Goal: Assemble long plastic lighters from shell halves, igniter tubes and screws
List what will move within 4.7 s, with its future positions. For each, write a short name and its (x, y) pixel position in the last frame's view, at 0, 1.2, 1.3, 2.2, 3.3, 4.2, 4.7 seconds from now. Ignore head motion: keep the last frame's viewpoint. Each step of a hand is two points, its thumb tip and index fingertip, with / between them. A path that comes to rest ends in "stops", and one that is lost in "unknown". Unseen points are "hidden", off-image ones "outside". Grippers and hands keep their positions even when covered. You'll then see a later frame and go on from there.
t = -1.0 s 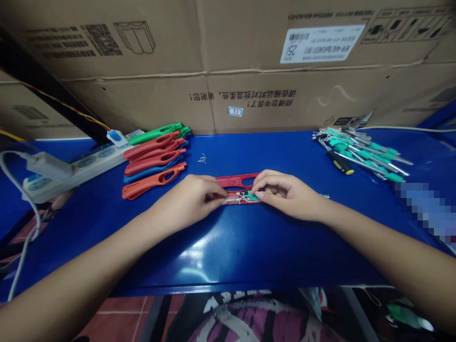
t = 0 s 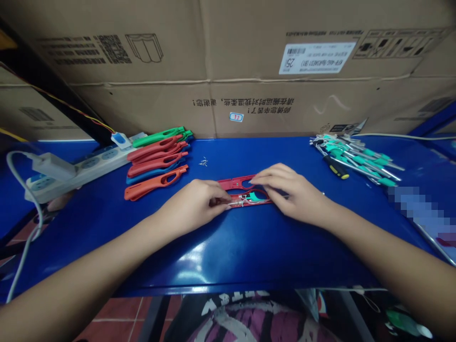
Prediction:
red lighter body with metal tube and green trigger: (242, 201) (249, 203) (248, 203) (249, 202) (245, 200) (247, 196) (250, 185)
red plastic shell cover half: (236, 183) (250, 191) (250, 193) (248, 198) (244, 196) (247, 193) (249, 181)
left hand: (230, 205)/(235, 203) (236, 202)/(242, 189) (237, 206)/(242, 194) (237, 209)/(238, 199) (235, 207)/(238, 192) (238, 202)/(234, 198) (236, 194)/(238, 184)
right hand: (266, 190)/(249, 187) (264, 199)/(256, 184) (264, 201)/(255, 187) (260, 205)/(255, 193) (261, 203)/(254, 191) (261, 198)/(264, 194) (269, 187)/(266, 185)

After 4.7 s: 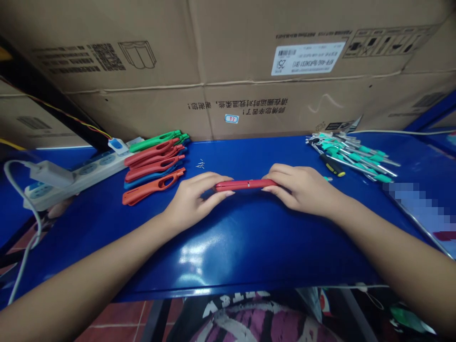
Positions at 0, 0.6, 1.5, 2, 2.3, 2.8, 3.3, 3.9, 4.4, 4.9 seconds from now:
red lighter body with metal tube and green trigger: (246, 186) (245, 190) (242, 194) (239, 190) (230, 178) (238, 195) (242, 195) (248, 196) (249, 199) (248, 201)
red plastic shell cover half: (245, 182) (245, 187) (242, 192) (238, 188) (229, 177) (237, 193) (240, 194) (246, 195) (248, 198) (247, 200)
black and yellow screwdriver: (332, 166) (332, 166) (332, 166) (332, 166) (332, 166) (332, 166) (332, 166) (349, 143) (365, 122) (214, 148)
left hand: (232, 195)/(234, 185) (232, 195)/(237, 179) (231, 205)/(233, 192) (225, 197)/(233, 187) (217, 187)/(224, 177) (231, 206)/(235, 203) (235, 204)/(242, 193) (233, 206)/(239, 190) (238, 209)/(241, 195) (236, 212)/(244, 195)
right hand: (265, 188)/(263, 185) (263, 190)/(262, 189) (263, 197)/(259, 194) (270, 191)/(265, 173) (286, 173)/(288, 171) (268, 193)/(259, 189) (269, 193)/(267, 191) (291, 172)/(304, 167) (347, 126)/(358, 132) (217, 146)/(223, 146)

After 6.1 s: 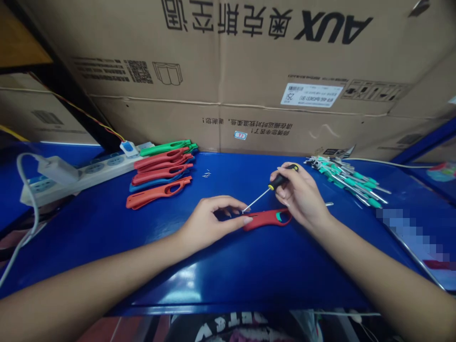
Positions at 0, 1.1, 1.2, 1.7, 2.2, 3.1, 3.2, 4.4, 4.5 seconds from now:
black and yellow screwdriver: (280, 180) (280, 194) (283, 188) (290, 185) (289, 188) (283, 195) (284, 196) hidden hidden
small silver screw: (244, 211) (251, 238) (252, 234) (253, 215) (251, 219) stops
left hand: (250, 219)/(249, 211) (254, 247)/(251, 246) (254, 242)/(256, 228) (249, 234)/(255, 211) (249, 234)/(255, 215) (248, 234)/(249, 221) stops
right hand: (276, 168)/(285, 167) (260, 215)/(258, 173) (260, 207)/(269, 162) (267, 192)/(281, 162) (262, 197)/(276, 165) (258, 213)/(260, 176) (257, 215)/(258, 178) (255, 200)/(244, 173) (255, 196)/(244, 171)

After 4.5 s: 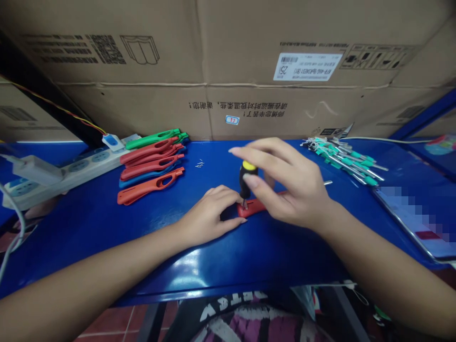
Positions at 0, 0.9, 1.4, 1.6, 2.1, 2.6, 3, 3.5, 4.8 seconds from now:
black and yellow screwdriver: (247, 179) (259, 175) (259, 177) (256, 170) (258, 176) (265, 178) (255, 173) (258, 179) (254, 180)
right hand: (245, 182)/(233, 155) (251, 185)/(236, 153) (254, 175)/(238, 152) (261, 168)/(238, 146) (258, 175)/(238, 149) (257, 173)/(240, 153) (256, 173)/(238, 143) (253, 179)/(238, 160) (255, 179)/(239, 159)

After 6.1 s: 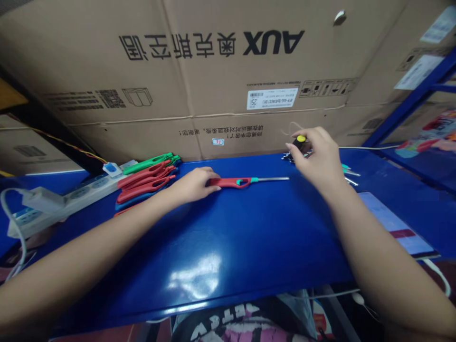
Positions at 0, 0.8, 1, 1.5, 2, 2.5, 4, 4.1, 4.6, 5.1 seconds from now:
red lighter body with metal tube and green trigger: (229, 183) (222, 161) stops
red plastic shell cover half: (228, 182) (221, 160) stops
black and yellow screwdriver: (301, 144) (308, 148) (314, 147) (294, 170) stops
red plastic shell half: hidden hidden hidden hidden hidden (156, 167) (237, 197) (239, 196) (238, 197) (223, 200)
red plastic shell half: hidden hidden hidden hidden hidden (158, 170) (246, 215) (246, 215) (242, 213) (240, 213)
left hand: (221, 188)/(221, 183) (215, 166)/(213, 161) (214, 165)/(213, 159) (190, 159)/(189, 159) (153, 177)/(149, 169) (156, 173)/(158, 165) (238, 201)/(241, 189) (238, 208)/(243, 197) (222, 208)/(232, 205) (230, 221)/(237, 207)
right hand: (288, 147)/(290, 141) (298, 148)/(296, 151) (305, 148)/(302, 149) (291, 176)/(287, 167) (264, 183)/(254, 180) (257, 185)/(250, 184) (255, 208)/(265, 202) (256, 205)/(256, 198) (269, 173)/(269, 176) (311, 173)/(311, 169)

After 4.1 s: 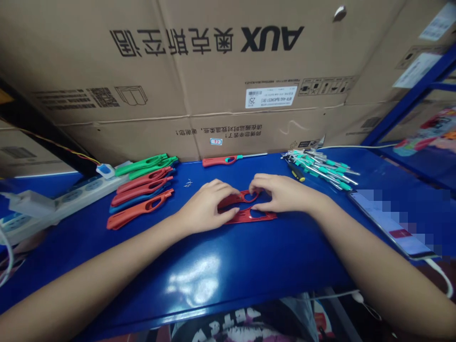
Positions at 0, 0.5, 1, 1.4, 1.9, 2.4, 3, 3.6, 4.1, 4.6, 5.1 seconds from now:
red plastic shell half: (239, 198) (237, 198) (222, 202) stops
red plastic shell half: (247, 217) (242, 215) (240, 215) (241, 215) (224, 222) stops
metal igniter tube with wires: hidden hidden (316, 161) (314, 145) (256, 193) (249, 207) (249, 213) (251, 220) stops
left hand: (238, 209)/(243, 199) (221, 210)/(231, 206) (229, 223)/(236, 208) (227, 221)/(235, 212) (213, 227)/(219, 218) (217, 212)/(214, 202) (218, 212)/(220, 204) (213, 217)/(227, 212) (215, 219)/(224, 216) stops
right hand: (255, 206)/(256, 199) (269, 173)/(268, 176) (311, 173)/(311, 169) (306, 152)/(309, 151) (255, 197)/(257, 195) (249, 209)/(248, 209) (250, 217)/(251, 216) (254, 224)/(251, 224) (254, 226)/(253, 228) (253, 226)/(254, 230) (251, 224)/(255, 228)

